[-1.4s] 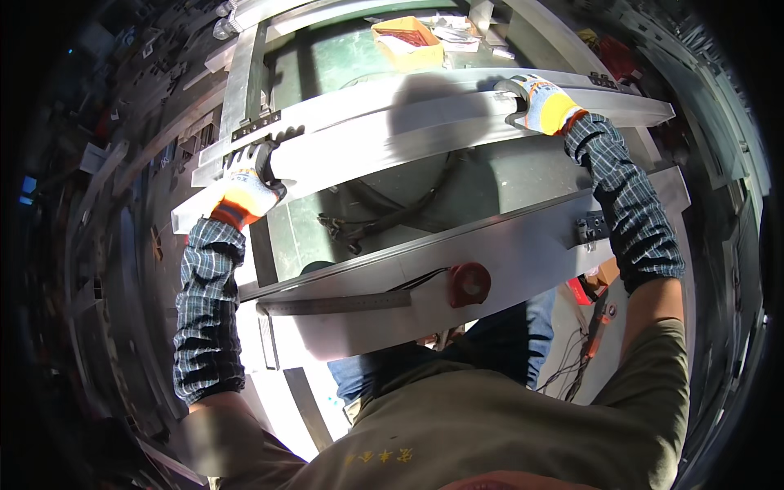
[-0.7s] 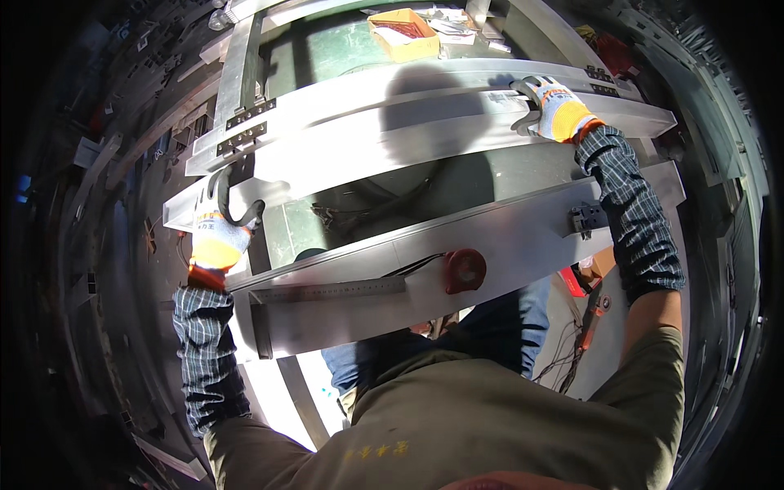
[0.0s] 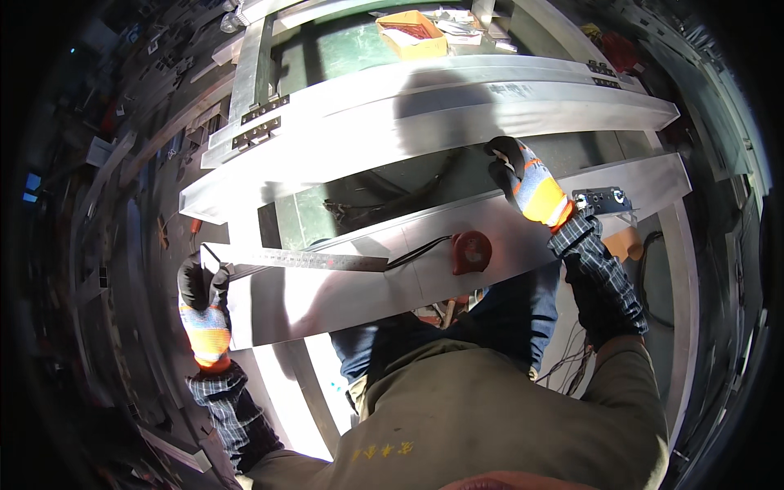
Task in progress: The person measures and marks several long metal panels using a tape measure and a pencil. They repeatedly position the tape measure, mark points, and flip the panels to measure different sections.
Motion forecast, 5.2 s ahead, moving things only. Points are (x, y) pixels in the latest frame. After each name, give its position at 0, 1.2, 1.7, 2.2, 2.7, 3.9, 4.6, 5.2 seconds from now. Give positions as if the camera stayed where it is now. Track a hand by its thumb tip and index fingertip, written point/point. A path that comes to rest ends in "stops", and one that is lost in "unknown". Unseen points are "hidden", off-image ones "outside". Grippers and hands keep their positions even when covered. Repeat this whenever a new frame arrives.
steel try square: (279, 258) (368, 143) (369, 143) (367, 142) (368, 141) (346, 145) stops
wooden pencil: (503, 159) (403, 173) (378, 145) (375, 144) (373, 145) (382, 180) (354, 152) (353, 153)
left hand: (217, 279)/(200, 257) (344, 138)/(338, 120) (346, 140)/(341, 121) (334, 138)/(329, 126) (337, 139)/(334, 128) (312, 145)/(314, 131) (313, 149)/(312, 136) (315, 151)/(311, 136)
right hand: (498, 165)/(494, 148) (395, 164)/(396, 170) (382, 165)/(398, 164) (379, 164)/(393, 167) (378, 164)/(389, 164) (384, 190)/(393, 190) (353, 170)/(354, 163) (354, 170)/(355, 165)

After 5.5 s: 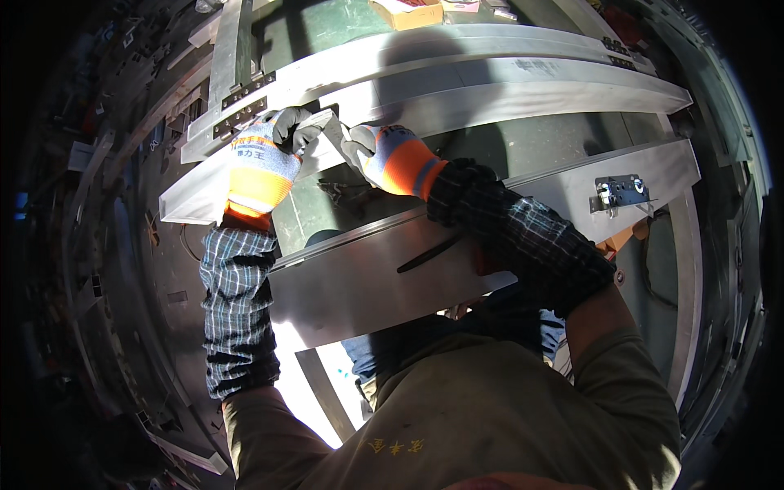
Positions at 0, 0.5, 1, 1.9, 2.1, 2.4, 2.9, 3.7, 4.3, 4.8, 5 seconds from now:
steel try square: (339, 134) (335, 134) (342, 137) (469, 96) (466, 111) (233, 198) (265, 295) (311, 294) stops
wooden pencil: (349, 135) (347, 139) (397, 136) (447, 106) (485, 102) (514, 105) (531, 45) (484, 37) stops
left hand: (303, 136)/(301, 116) (302, 134)/(294, 118) (299, 139)/(295, 119) (401, 92)/(399, 77) (358, 103)/(355, 92) (123, 256)/(122, 236) (201, 307)/(216, 300) (358, 153)/(287, 99) (357, 135)/(297, 100) (341, 144)/(297, 108) (345, 136)/(293, 101)
right hand: (350, 155)/(352, 146) (347, 158)/(351, 151) (397, 146)/(400, 148) (449, 121)/(446, 115) (481, 117)/(478, 106) (509, 87)/(502, 61) (507, 41)/(500, 22) (477, 44)/(485, 45) (481, 46)/(486, 45) stops

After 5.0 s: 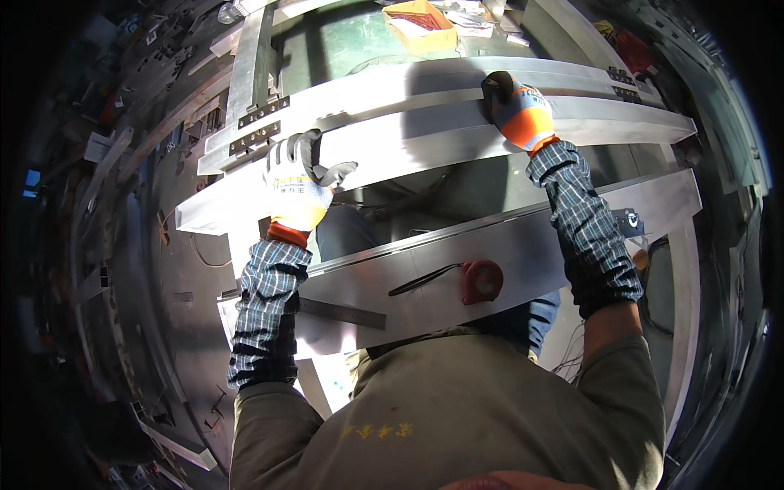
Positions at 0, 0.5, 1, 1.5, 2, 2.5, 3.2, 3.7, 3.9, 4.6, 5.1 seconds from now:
long aluminium profile: (429, 135) (424, 140) (413, 146) stops
red tape measure: (480, 282) (480, 282) (475, 283) (423, 280) (410, 301) (373, 252) (368, 224) stops
wooden pencil: (492, 82) (504, 157) (507, 264) (478, 309) (458, 269) (385, 116) (357, 112) (375, 105) (379, 106) (379, 114) (379, 115)
left hand: (356, 169)/(310, 133) (287, 288)/(256, 237) (305, 328)/(297, 287) (453, 320)/(439, 263) (395, 288)/(401, 239) (362, 217)/(375, 213) (345, 192)/(352, 182) (341, 196)/(346, 183) (340, 189)/(348, 183) stops
right hand: (487, 92)/(489, 87) (494, 88)/(493, 84) (484, 282)/(478, 233) (431, 304)/(427, 264) (415, 278)/(396, 251) (361, 120)/(344, 108) (339, 124)/(323, 123) (348, 123)/(336, 125) (355, 136)/(338, 137) (357, 140)/(349, 136) (359, 143)/(350, 139)

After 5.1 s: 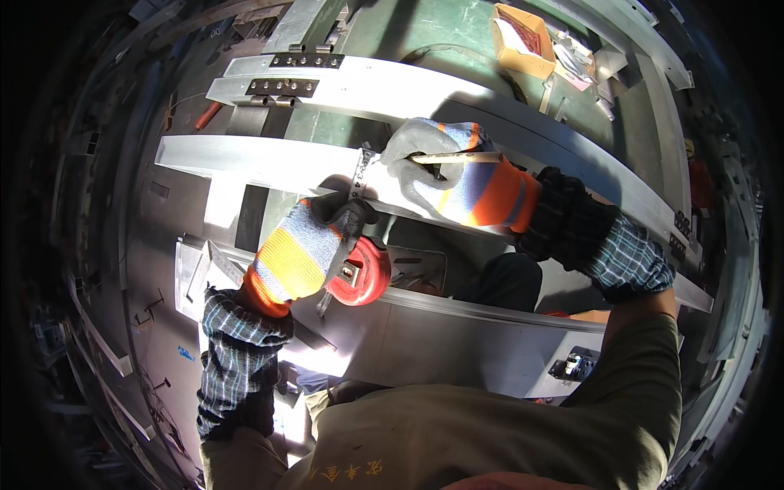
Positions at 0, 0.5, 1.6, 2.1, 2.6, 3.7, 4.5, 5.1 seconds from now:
red tape measure: (359, 272) (359, 272) (359, 274) (357, 273) (359, 272) (360, 272) (362, 269) (395, 281)
wooden pencil: (443, 158) (442, 160) (444, 163) (459, 174) (442, 185) (440, 179) (462, 142) (500, 186)
left hand: (351, 218)/(367, 212) (353, 217)/(367, 210) (354, 216)/(368, 215) (356, 219)/(370, 214) (352, 222)/(366, 215) (350, 226)/(364, 210) (359, 211)/(373, 206) (390, 226)/(403, 222)
right hand: (399, 179)/(391, 170) (399, 178)/(391, 169) (398, 180)/(392, 170) (402, 195)/(395, 184) (396, 206)/(384, 194) (398, 199)/(405, 195) (409, 157)/(397, 135) (457, 190)/(449, 165)

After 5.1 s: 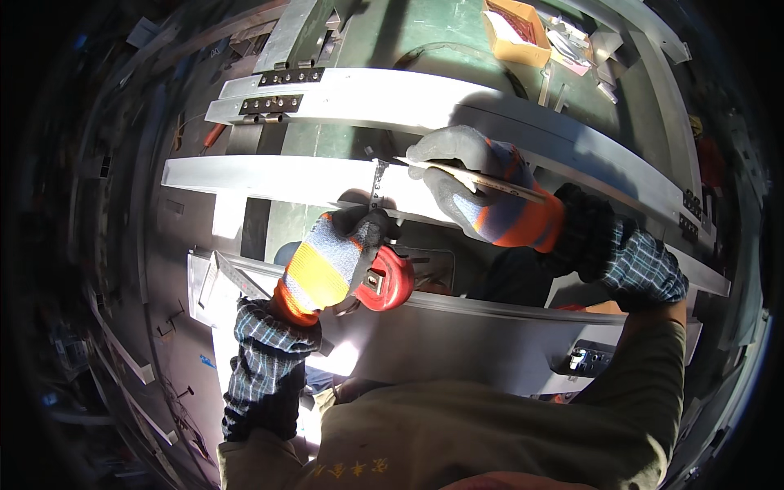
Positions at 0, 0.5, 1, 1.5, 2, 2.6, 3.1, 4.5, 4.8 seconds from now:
red tape measure: (383, 278) (442, 294) (476, 293) (480, 299) stops
wooden pencil: (472, 178) (570, 126) (570, 188) (566, 195) (564, 200) (563, 203) (560, 203) (553, 222) (559, 216)
left hand: (375, 226)/(389, 221) (436, 242)/(441, 233) (468, 237)/(471, 236) (471, 238)/(478, 242) (472, 238)/(478, 240) (474, 238)/(477, 233) (472, 238)/(475, 237) (462, 250)/(466, 241) (465, 248)/(468, 241)
right hand: (430, 186)/(417, 163) (510, 121)/(495, 99) (531, 191)/(518, 175) (549, 175)/(534, 188) (531, 216)/(522, 191) (532, 225)/(516, 195) (533, 228)/(514, 188) (523, 248)/(505, 217) (528, 247)/(506, 213)

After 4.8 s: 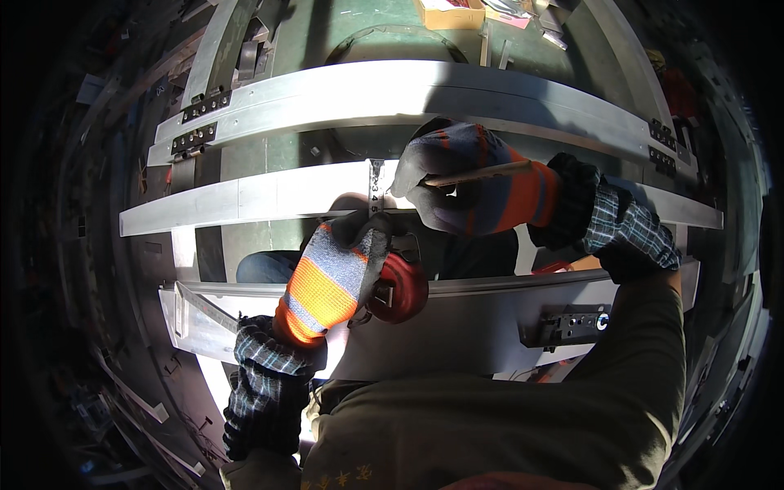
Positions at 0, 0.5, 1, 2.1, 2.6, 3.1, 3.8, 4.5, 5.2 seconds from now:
long aluminium profile: (426, 186) (426, 186) (426, 186) (426, 186) (426, 186) (344, 186) (365, 190) stops
steel try square: (216, 314) (216, 314) (216, 314) (216, 314) (216, 314) (216, 314) (184, 302) (276, 211) (263, 201)
red tape measure: (397, 288) (397, 288) (397, 287) (396, 287) (328, 374) (333, 363) stops
wooden pencil: (466, 176) (463, 176) (463, 176) (494, 152) (509, 134) (595, 264) (515, 346) (456, 215) (461, 231)
left hand: (377, 235)/(383, 226) (378, 237)/(386, 227) (378, 237)/(384, 227) (380, 229)/(388, 219) (325, 330)/(328, 322) (249, 305)/(216, 265) (143, 306)/(137, 300) (215, 216)/(215, 199) (232, 240)/(243, 202)
right hand: (434, 220)/(400, 188) (438, 214)/(404, 186) (437, 216)/(402, 178) (431, 182)/(414, 160) (434, 108)/(407, 81) (548, 198)/(539, 153) (489, 311)/(488, 273) (436, 207)/(424, 186) (436, 216)/(427, 193)

